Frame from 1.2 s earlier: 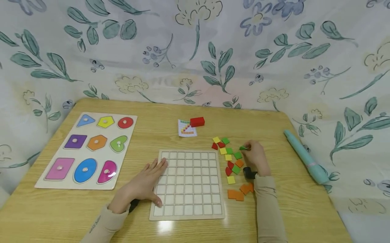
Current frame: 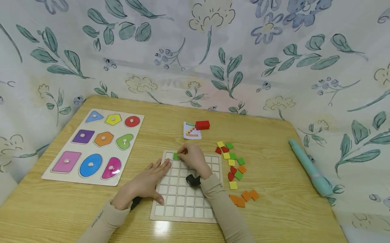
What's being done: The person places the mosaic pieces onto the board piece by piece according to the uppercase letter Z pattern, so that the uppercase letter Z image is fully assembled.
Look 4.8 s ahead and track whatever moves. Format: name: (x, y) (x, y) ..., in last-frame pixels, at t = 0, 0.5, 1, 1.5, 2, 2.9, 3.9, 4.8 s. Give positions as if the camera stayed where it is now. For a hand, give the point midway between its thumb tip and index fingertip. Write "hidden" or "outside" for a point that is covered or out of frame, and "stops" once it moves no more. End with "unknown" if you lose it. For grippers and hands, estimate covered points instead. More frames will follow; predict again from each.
green square tile: (230, 146) (230, 146) (229, 145) (233, 146) (232, 148) (227, 152) (186, 156) (186, 156)
right hand: (174, 155) (202, 140) (225, 144) (229, 144) (228, 148) (225, 150) (186, 152) (229, 158)

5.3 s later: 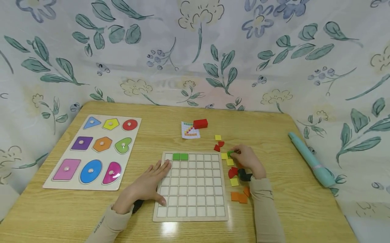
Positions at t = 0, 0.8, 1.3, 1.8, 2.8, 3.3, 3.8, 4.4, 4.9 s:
green square tile: (230, 153) (192, 156) stops
green square tile: (239, 157) (239, 157) (239, 157) (239, 157) (203, 153) (200, 156) stops
right hand: (226, 153) (189, 155) (202, 148) (236, 150) (201, 151) (196, 155) (226, 153) (241, 173) (240, 166)

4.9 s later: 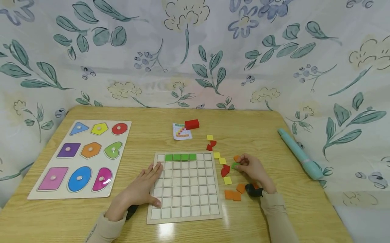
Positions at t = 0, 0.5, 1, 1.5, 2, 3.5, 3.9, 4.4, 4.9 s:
green square tile: (235, 165) (201, 153) (200, 157) stops
yellow square tile: (210, 137) (210, 137) (210, 137) (209, 137) (199, 143) (193, 164) stops
right hand: (233, 165) (198, 152) (198, 150) (206, 135) (206, 137) (189, 164) (203, 152) (215, 156) (211, 153)

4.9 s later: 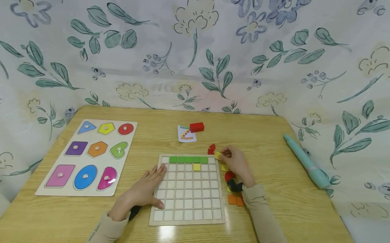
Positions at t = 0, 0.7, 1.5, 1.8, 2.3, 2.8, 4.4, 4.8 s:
yellow square tile: (218, 155) (189, 175) stops
yellow square tile: (224, 167) (224, 167) (225, 167) (225, 167) (217, 162) (186, 176) (180, 184) (180, 184)
yellow square tile: (229, 188) (229, 188) (229, 188) (229, 188) (229, 188) (229, 188) (229, 188) (232, 179)
right hand: (215, 156) (185, 173) (218, 164) (220, 168) (214, 162) (184, 175) (228, 180) (228, 181)

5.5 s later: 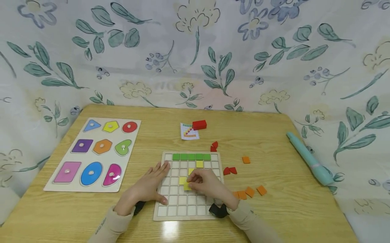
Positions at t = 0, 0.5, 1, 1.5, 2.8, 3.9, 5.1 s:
yellow square tile: (187, 186) (172, 190) stops
orange square tile: (246, 160) (246, 160) (246, 160) (247, 160) (176, 195) (173, 200) (173, 200)
orange square tile: (261, 190) (261, 190) (261, 190) (261, 190) (261, 190) (261, 190) (218, 170)
right hand: (185, 184) (169, 188) (213, 160) (240, 158) (172, 194) (220, 176) (214, 171)

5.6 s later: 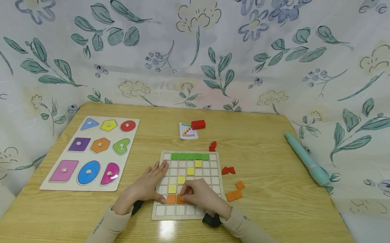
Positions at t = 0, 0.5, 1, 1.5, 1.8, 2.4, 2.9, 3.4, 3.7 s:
orange square tile: (240, 185) (240, 185) (240, 185) (240, 184) (240, 185) (228, 177) (191, 197) stops
right hand: (177, 198) (191, 195) (226, 180) (234, 181) (234, 184) (222, 176) (187, 195) (192, 193) (212, 184)

